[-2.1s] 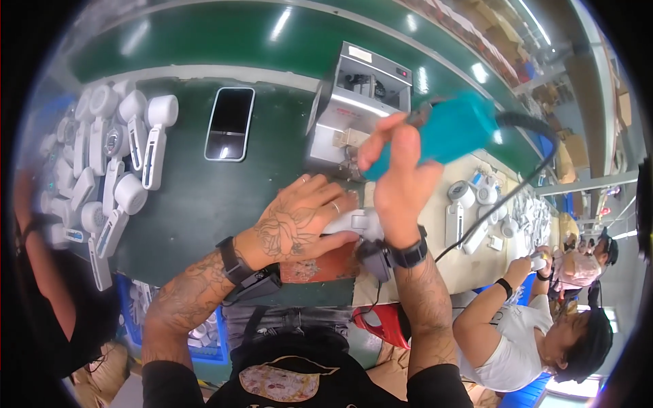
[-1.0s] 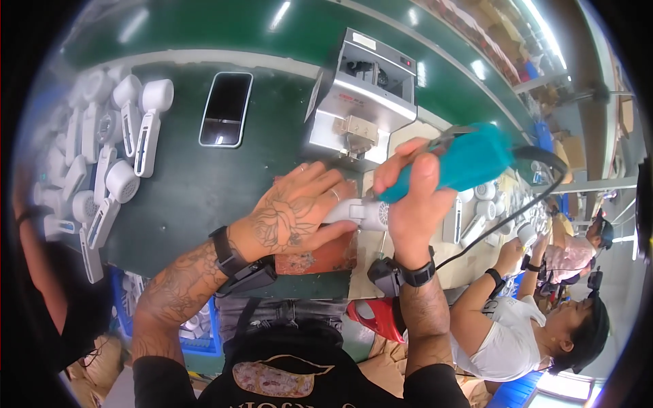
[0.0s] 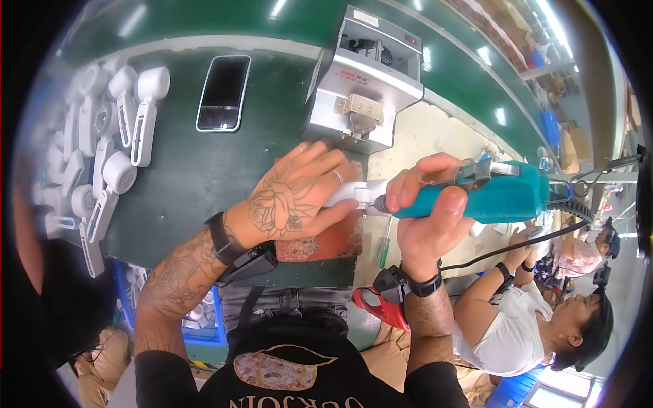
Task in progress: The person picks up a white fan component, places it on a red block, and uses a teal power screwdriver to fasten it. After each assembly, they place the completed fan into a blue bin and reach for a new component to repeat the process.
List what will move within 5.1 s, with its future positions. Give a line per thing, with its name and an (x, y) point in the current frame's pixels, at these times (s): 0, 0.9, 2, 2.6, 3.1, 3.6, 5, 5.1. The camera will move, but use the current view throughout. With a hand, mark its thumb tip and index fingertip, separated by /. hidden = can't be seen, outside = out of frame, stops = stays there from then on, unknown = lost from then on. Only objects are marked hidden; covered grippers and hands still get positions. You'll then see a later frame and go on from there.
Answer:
teal power screwdriver: (477, 196) (488, 240) (467, 309) (460, 312) (459, 308) (471, 284) (474, 161) (469, 161)
white handheld fan: (354, 194) (364, 216) hidden hidden hidden hidden hidden hidden
white handheld fan: hidden hidden (433, 218) (433, 218) (459, 182) (397, 219) (347, 191) (347, 192)
left hand: (348, 205)/(351, 177) (341, 226)/(346, 204) (429, 202)/(427, 176) (421, 215)/(413, 185) (446, 184)/(431, 172) (369, 225)/(368, 207) (341, 214)/(349, 168) (343, 213)/(346, 180)
right hand: (460, 200)/(421, 161) (507, 251)/(470, 207) (442, 329)/(425, 282) (430, 328)/(424, 283) (423, 322)/(423, 278) (450, 303)/(428, 255) (444, 158)/(406, 133) (438, 160)/(404, 140)

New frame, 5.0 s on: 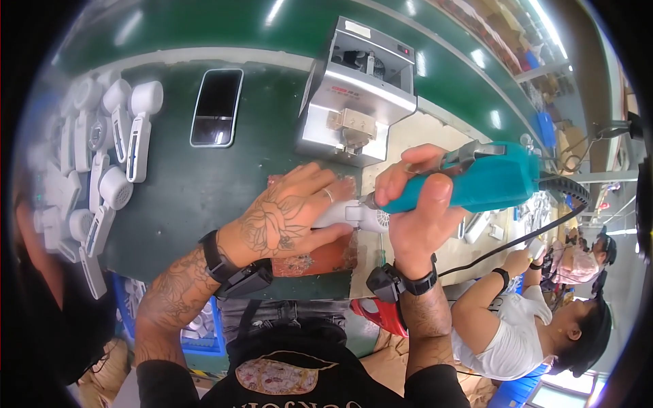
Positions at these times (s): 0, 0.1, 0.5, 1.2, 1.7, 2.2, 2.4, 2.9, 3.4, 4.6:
teal power screwdriver: (471, 184) (467, 184) (459, 177) (443, 112) (468, 221) (462, 218) (468, 246) (461, 296) (463, 308) (477, 288)
white handheld fan: (349, 214) (349, 214) (353, 213) (340, 218) (346, 219) (348, 220) (360, 250) (45, 154) hidden hidden
white handheld fan: hidden hidden hidden hidden hidden hidden hidden (440, 215) (440, 215) (380, 224)
left hand: (341, 231)/(349, 186) (343, 230)/(346, 198) (343, 232)/(340, 203) (337, 231)/(345, 189) (338, 224)/(341, 196) (342, 222)/(353, 190) (343, 241)/(354, 215) (51, 163)/(44, 152) (197, 130)/(193, 91) (360, 231)/(366, 214)
right hand: (444, 184)/(406, 154) (437, 186)/(403, 161) (421, 179)/(395, 173) (416, 98)/(387, 106) (444, 228)/(410, 189) (422, 220)/(404, 202) (463, 245)/(434, 214) (461, 313)/(437, 268) (437, 325)/(421, 281) (463, 307)/(436, 256)

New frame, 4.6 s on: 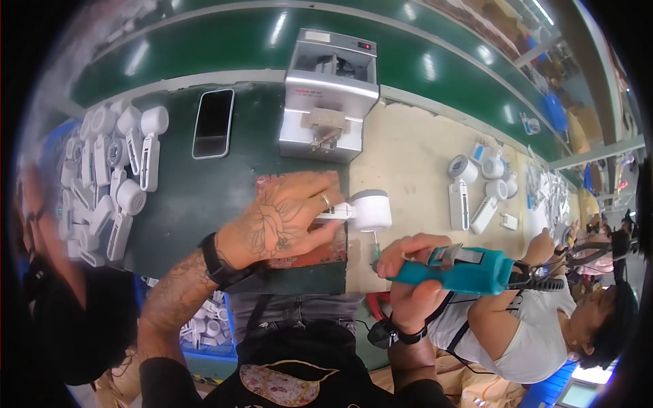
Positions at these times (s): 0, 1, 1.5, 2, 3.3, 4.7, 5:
teal power screwdriver: (459, 271) (371, 75) (408, 135) (405, 141) (395, 66) (417, 177) (444, 222)
white handheld fan: (347, 211) (316, 199) (318, 199) (317, 199) (317, 202) (316, 202) (327, 229)
left hand: (335, 224)/(338, 205) (319, 221)/(322, 183) (318, 218)/(319, 180) (318, 219)/(320, 179) (317, 221)/(321, 185) (315, 213)/(320, 185) (321, 238)/(324, 212)
right hand: (436, 293)/(411, 241) (328, 72)/(321, 83) (371, 136)/(358, 130) (368, 142)/(356, 138) (352, 57)/(335, 64) (363, 193)/(358, 179) (439, 222)/(403, 200)

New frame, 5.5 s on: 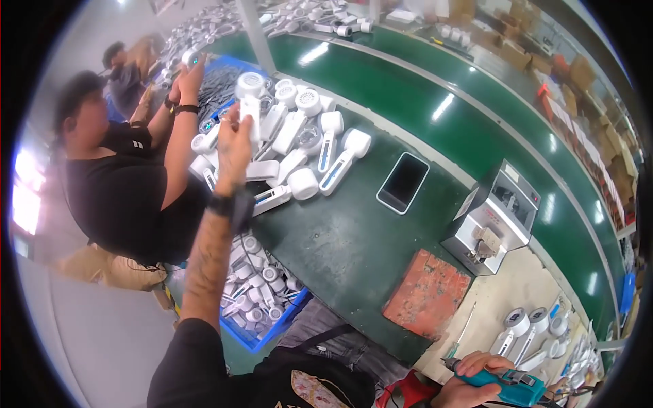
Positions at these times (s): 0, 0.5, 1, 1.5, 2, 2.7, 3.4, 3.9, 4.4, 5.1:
teal power screwdriver: (505, 384) (500, 400) outside (515, 380) (556, 245) (543, 286) (534, 288) (541, 239) (536, 306) (519, 311)
white handheld fan: (509, 335) (509, 335) (513, 329) (478, 309) (461, 293) (460, 292) (461, 293) (458, 289) stops
left hand: (251, 118)/(245, 106) (467, 263)/(470, 253) (509, 342)/(497, 327) (466, 309)/(472, 298) (448, 301)/(462, 283) (451, 302)/(462, 281) (452, 304)/(462, 283) (449, 295)/(465, 282) (447, 297)/(461, 279) (450, 299)/(466, 279)
right hand: (499, 397)/(495, 357) (480, 400)/(481, 368) outside/(482, 385) (508, 386)/(501, 351) (546, 233)/(530, 222) (530, 280)/(514, 263) (518, 279)/(503, 272) (531, 225)/(516, 221) (530, 305)/(513, 283) (504, 302)/(495, 295)

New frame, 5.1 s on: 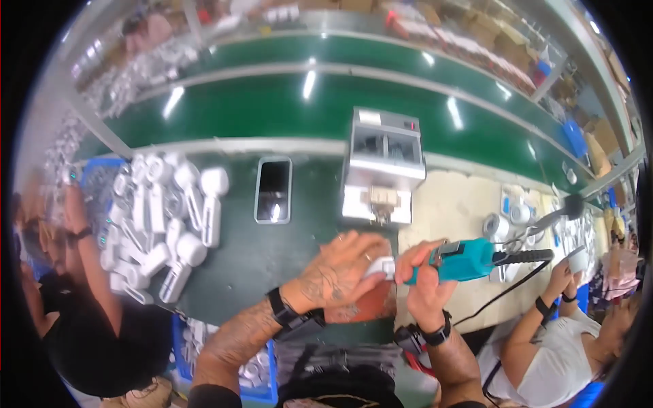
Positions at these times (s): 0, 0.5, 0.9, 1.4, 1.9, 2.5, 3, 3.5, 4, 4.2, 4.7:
teal power screwdriver: (454, 261) (501, 329) (481, 326) (463, 333) (471, 326) (498, 332) (491, 320) (495, 296) (428, 170) (427, 174) (461, 224)
white handheld fan: (380, 267) (383, 283) (136, 208) (106, 203) hidden hidden hidden hidden hidden hidden hidden
white handheld fan: hidden hidden hidden hidden (485, 249) (471, 261) (444, 271) (391, 269) (382, 266) stops
left hand: (381, 276)/(386, 249) (367, 282)/(366, 269) (134, 226)/(145, 219) (125, 197)/(115, 193) (455, 262)/(451, 249) (481, 273)/(464, 259) (434, 277)/(435, 261) (384, 273)/(384, 257) (378, 282)/(381, 254) (378, 281)/(379, 253) (378, 280)/(379, 248)
right hand: (427, 267)/(419, 257) (503, 348)/(472, 309) (475, 349)/(454, 307) (458, 348)/(434, 315) (449, 348)/(434, 314) (479, 350)/(464, 320) (476, 335)/(461, 304) (484, 313)/(456, 272) (406, 170)/(393, 167) (401, 177)/(389, 176) (439, 233)/(416, 212)

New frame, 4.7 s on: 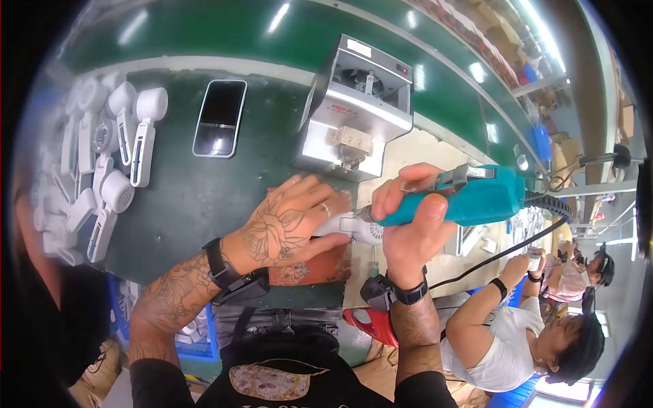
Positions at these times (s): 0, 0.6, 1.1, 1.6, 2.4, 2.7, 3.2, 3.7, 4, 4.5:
teal power screwdriver: (461, 199) (444, 193) (441, 136) (467, 234) (437, 239) (476, 306) (446, 303) (436, 300) stops
white handheld fan: (347, 225) (344, 224) (343, 223) (345, 224) (339, 230) (357, 257) (44, 165) (59, 142) (60, 146) hidden
left hand: (340, 240)/(344, 203) (341, 239)/(342, 209) (336, 233)/(345, 204) (336, 232)/(342, 205) (335, 237)/(350, 211) (334, 257)/(342, 232) (48, 172)/(48, 165) (69, 160)/(60, 152) (65, 166)/(60, 158) (60, 131)/(52, 128)
right hand: (442, 206)/(403, 171) (416, 195)/(392, 183) (413, 121)/(389, 115) (453, 242)/(415, 198) (411, 244)/(397, 221) (479, 312)/(451, 276) (440, 321)/(417, 275) (422, 320)/(404, 277) (416, 323)/(403, 278) (414, 319)/(401, 276)

